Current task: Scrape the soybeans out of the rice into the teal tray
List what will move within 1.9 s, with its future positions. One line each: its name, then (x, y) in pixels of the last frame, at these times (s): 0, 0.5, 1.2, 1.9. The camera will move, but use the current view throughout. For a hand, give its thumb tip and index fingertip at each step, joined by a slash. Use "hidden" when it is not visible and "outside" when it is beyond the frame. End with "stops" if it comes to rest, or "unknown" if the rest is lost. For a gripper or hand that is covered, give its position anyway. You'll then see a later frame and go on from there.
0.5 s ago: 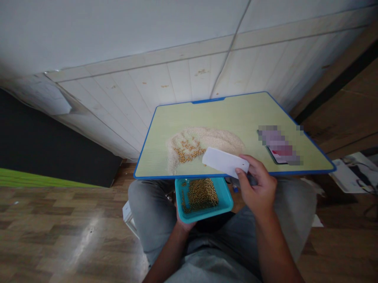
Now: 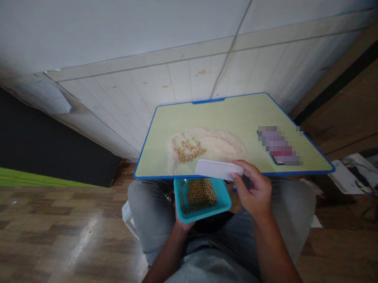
white plastic scraper card: (219, 170) (210, 165) (214, 161) (229, 151)
right hand: (233, 172)/(229, 163) (223, 171)/(222, 159) (225, 168)/(224, 156) (236, 159)/(241, 147)

